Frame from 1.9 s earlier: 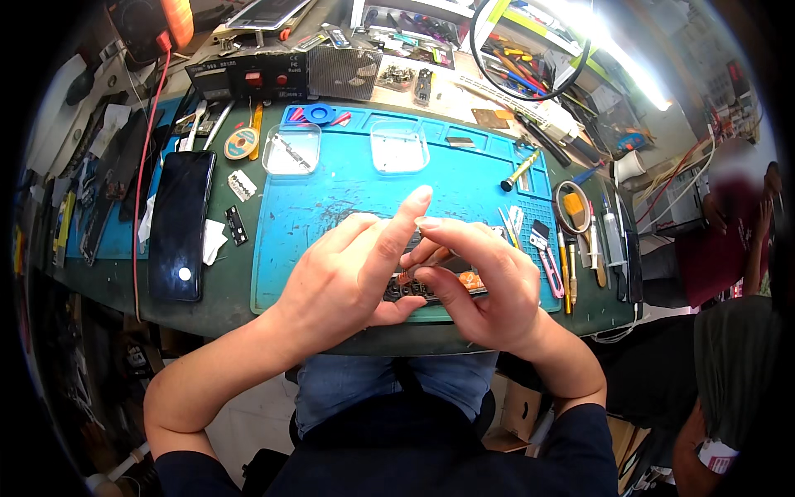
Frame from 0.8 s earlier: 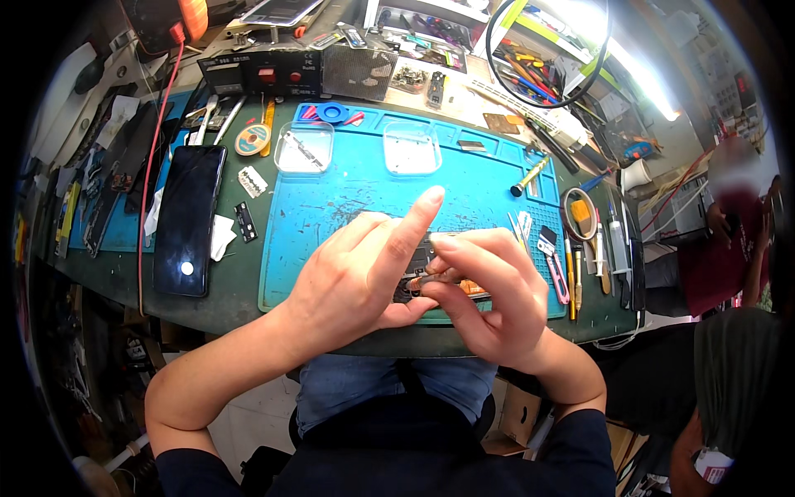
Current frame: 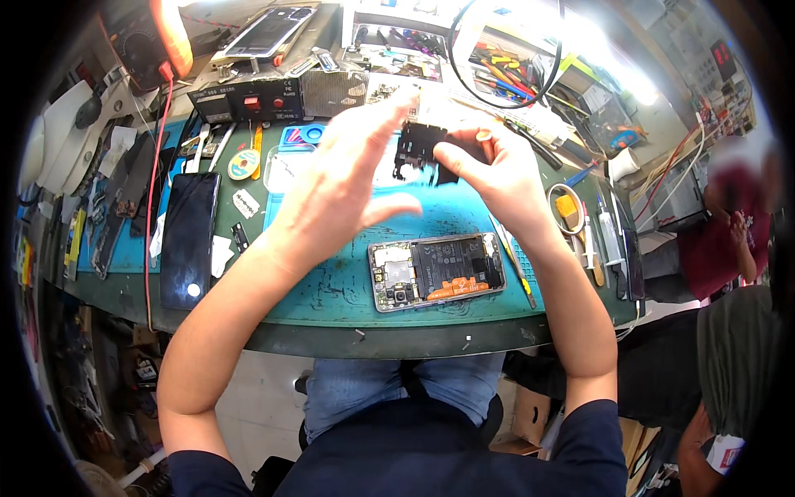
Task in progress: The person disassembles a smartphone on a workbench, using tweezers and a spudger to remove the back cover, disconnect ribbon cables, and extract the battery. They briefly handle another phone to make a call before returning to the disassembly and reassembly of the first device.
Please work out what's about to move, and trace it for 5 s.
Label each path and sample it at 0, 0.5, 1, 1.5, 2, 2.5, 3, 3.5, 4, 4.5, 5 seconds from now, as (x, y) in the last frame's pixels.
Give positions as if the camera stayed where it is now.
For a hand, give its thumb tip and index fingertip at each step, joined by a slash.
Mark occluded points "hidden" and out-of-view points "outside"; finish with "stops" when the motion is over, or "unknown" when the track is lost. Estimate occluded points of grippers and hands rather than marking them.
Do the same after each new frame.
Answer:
opened smartphone: (436, 271) (436, 271) (436, 271) (442, 230) (417, 225) (409, 231) (412, 231) (411, 233) (392, 196) (385, 187) (382, 185)
motherboard cover with black film: (431, 153) (418, 131) (453, 190) (467, 185) stops
silver screwdriver with orange cap: hidden (464, 158) (488, 166) (505, 225) (489, 226) (499, 218) (478, 237) (466, 236) (487, 225) (492, 238) (473, 221)
black phone battery with orange tab: (450, 268) (450, 268) (450, 268) (454, 243) (421, 242) (415, 248) (418, 248) (416, 249) (407, 211) (397, 203) (389, 209)
left hand: (408, 195)/(412, 93) (347, 156)/(353, 101) (372, 323)/(384, 223) (368, 242)/(388, 141) (406, 250)/(410, 217) (409, 249)/(404, 215) (410, 255)/(409, 219) (411, 254)/(408, 216) (399, 245)/(397, 205) (379, 243)/(379, 200) (381, 241)/(378, 192)
right hand: (440, 148)/(442, 137) (437, 146)/(440, 137) (466, 176)/(476, 162) (454, 230)/(450, 219) (439, 239)/(434, 222) (456, 213)/(457, 189) (434, 216)/(437, 197) (432, 217)/(428, 194) (425, 218)/(404, 195) (419, 201)/(397, 185) (392, 201)/(386, 196)

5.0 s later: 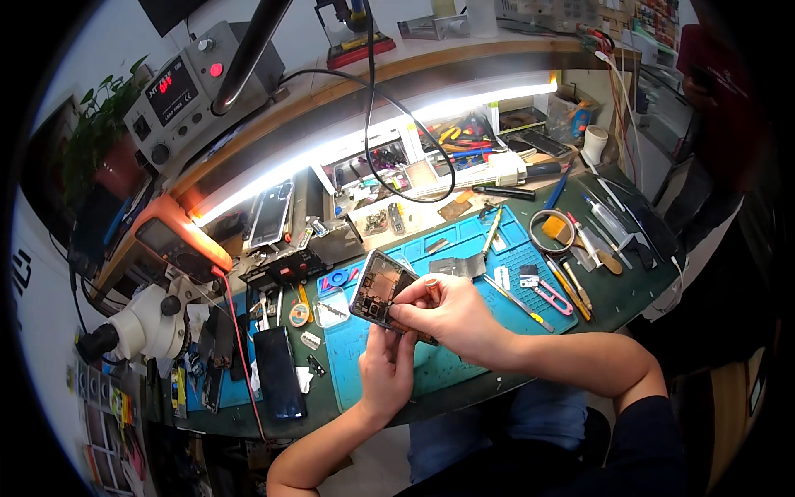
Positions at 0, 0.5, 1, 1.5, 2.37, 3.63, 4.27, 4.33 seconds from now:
opened smartphone: (393, 296) (415, 339) (428, 355) (434, 365) (392, 313) (361, 308) stops
silver screwdriver with orange cap: (439, 302) (453, 309) hidden hidden (445, 303) (512, 298) stops
black phone battery with orange tab: (402, 311) (415, 352) (428, 368) (430, 374) (398, 322) (371, 315) stops
left hand: (409, 334)/(393, 302) (395, 325)/(406, 307) (419, 341)/(429, 324) (423, 342)/(433, 330) (342, 302)/(405, 289) (317, 323)/(379, 277) stops
right hand: (392, 309)/(391, 306) (435, 307)/(431, 298) (462, 336)/(462, 335) (454, 336)/(457, 330) (415, 324)/(413, 302) (379, 347)/(387, 334) (384, 339)/(381, 321) (385, 340)/(381, 321)

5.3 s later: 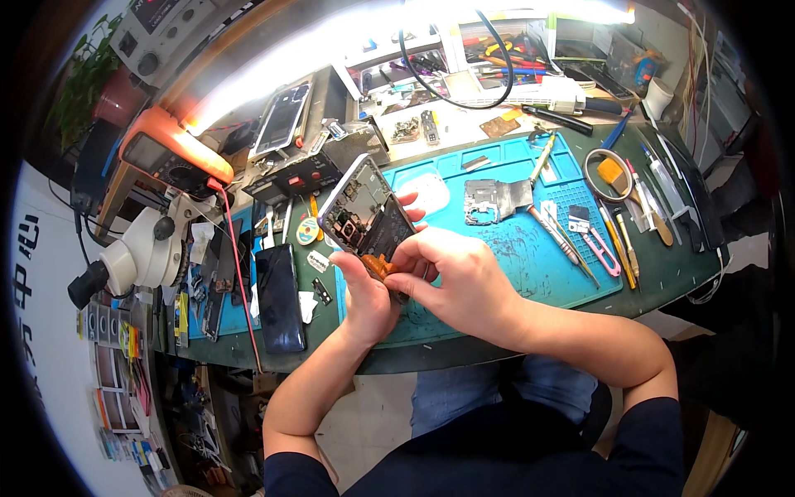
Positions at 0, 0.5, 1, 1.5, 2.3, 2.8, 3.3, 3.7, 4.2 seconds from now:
opened smartphone: (369, 225) (383, 226) (382, 225) (367, 232) (366, 227) (358, 225) (363, 230) (376, 233) (431, 268)
black phone battery with orange tab: (383, 239) (398, 239) (395, 239) (376, 243) (379, 242) (371, 238) (373, 244) (386, 248) (432, 284)
left hand: (318, 257)/(401, 195) (334, 257)/(410, 191) (323, 245)/(417, 200) (300, 227)/(388, 188) (301, 250)/(385, 189) (295, 237)/(371, 186) (288, 234)/(368, 182) (302, 231)/(391, 189) (434, 277)/(437, 247)
right hand: (392, 284)/(400, 263) (403, 284)/(413, 279) (404, 282)/(416, 279) (405, 280)/(403, 258) (396, 283)/(401, 275) (393, 279)/(403, 269) (417, 247)/(430, 217) (426, 236)/(426, 232) (470, 285)/(460, 282)

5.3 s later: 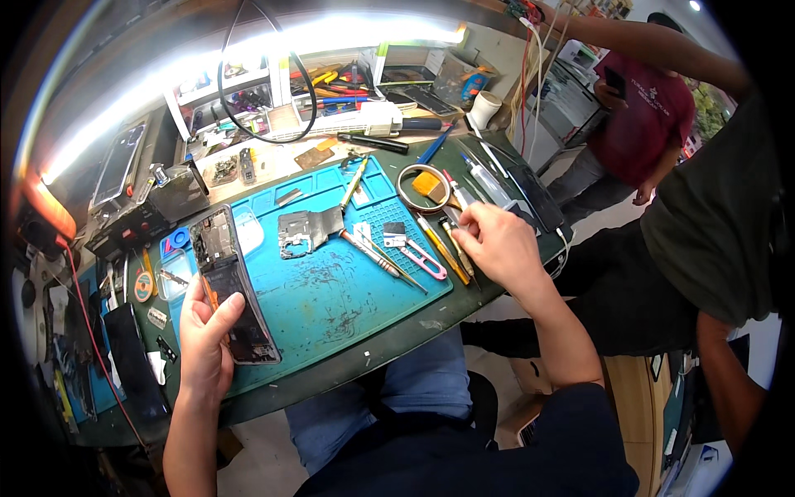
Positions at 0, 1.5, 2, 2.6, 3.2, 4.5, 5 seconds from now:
opened smartphone: (234, 286) (246, 286) (247, 284) (243, 286) (242, 280) (234, 296) (248, 276)
metal spudger: (457, 246) (374, 297) (376, 314) (369, 284) (378, 309) (347, 310) (378, 214)
black phone battery with orange tab: (238, 302) (254, 297) (256, 295) (252, 300) (253, 293) (243, 309) (253, 291)
left hand: (241, 296)/(228, 259) (263, 301)/(238, 265) (271, 307)/(240, 268) (265, 312)/(229, 270) (267, 308)/(238, 268) (251, 329)/(197, 266) (278, 308)/(202, 254)
right hand: (460, 236)/(467, 229) (322, 310)/(318, 300) (317, 311)/(318, 296) (316, 299)/(307, 295) (329, 303)/(316, 296) (308, 322)/(290, 323) (383, 243)/(390, 221)

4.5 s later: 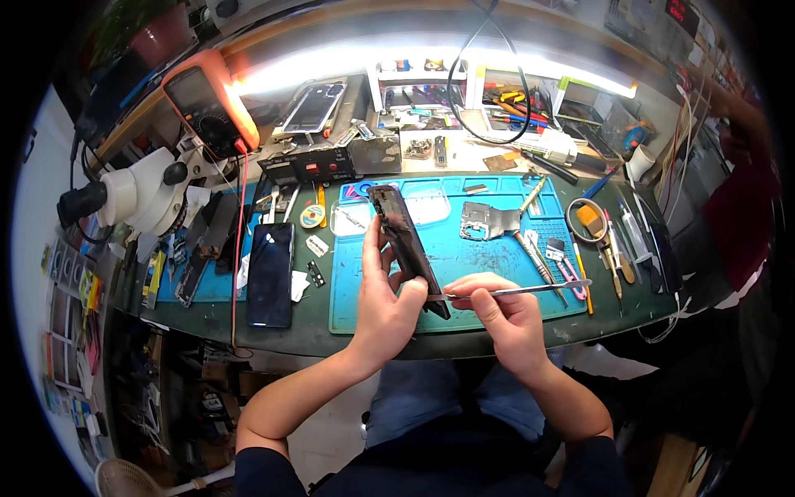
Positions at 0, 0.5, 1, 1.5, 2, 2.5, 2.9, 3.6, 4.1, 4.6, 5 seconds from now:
opened smartphone: (407, 251) (426, 240) (422, 233) (413, 235) (448, 246) (459, 236) (461, 234) (445, 226) (435, 225) (436, 225) (446, 230)
metal spudger: (512, 291) (545, 227) (548, 235) stops
black phone battery with orange tab: (411, 265) (426, 253) (394, 267) (401, 276) (451, 281) (473, 281) (464, 279) (461, 270) (472, 269) (475, 273) (478, 274)
left hand: (414, 283)/(379, 216) (445, 274)/(386, 208) (394, 278)/(380, 223) (389, 274)/(386, 228) (378, 252)/(432, 217) (410, 203)/(479, 199) (426, 227)/(480, 199) (396, 214)/(452, 182) (399, 207)/(443, 182) (423, 237)/(458, 219) (438, 247)/(465, 237)
right hand: (475, 291)/(456, 288) (542, 252)/(552, 235) (454, 260)/(455, 224) (414, 310)/(431, 242) (446, 295)/(448, 259) (453, 293)/(467, 267) (443, 285)/(461, 269) (448, 261)/(461, 261) (451, 256)/(457, 245) (458, 281)/(459, 245) (464, 285)/(463, 248)

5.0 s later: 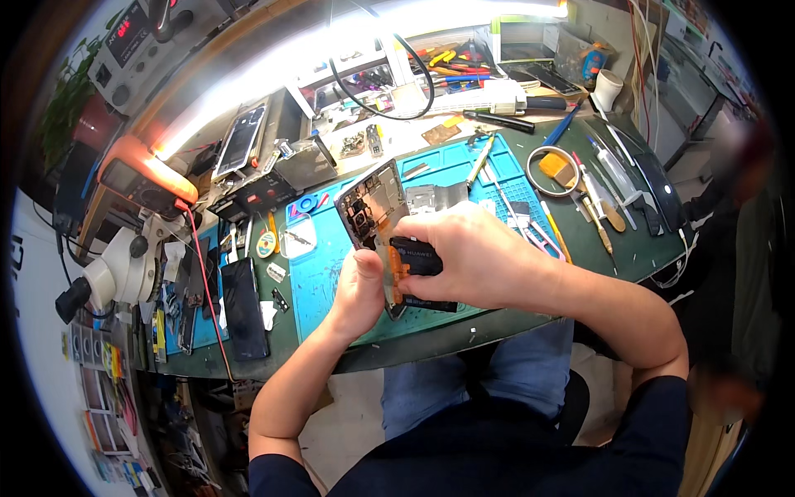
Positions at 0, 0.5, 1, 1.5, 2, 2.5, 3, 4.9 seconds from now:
opened smartphone: (378, 231) (385, 233) (383, 229) (358, 223) (368, 231) (375, 237) (380, 237) (372, 241)
black phone battery with orange tab: (421, 270) (423, 270) (428, 273) (410, 246) (409, 256) (415, 255) (417, 251) (420, 244)
left hand: (358, 258)/(411, 228) (364, 256)/(413, 227) (339, 237)/(406, 216) (319, 221)/(389, 210) (331, 226)/(394, 218) (340, 224)/(402, 219) (349, 220)/(407, 216) (340, 222)/(397, 211)
right hand: (408, 285)/(400, 246) (411, 285)/(402, 244) (411, 284)/(409, 244) (382, 281)/(400, 226) (388, 281)/(404, 235) (396, 283)/(410, 236) (398, 282)/(410, 233) (408, 275)/(414, 232)

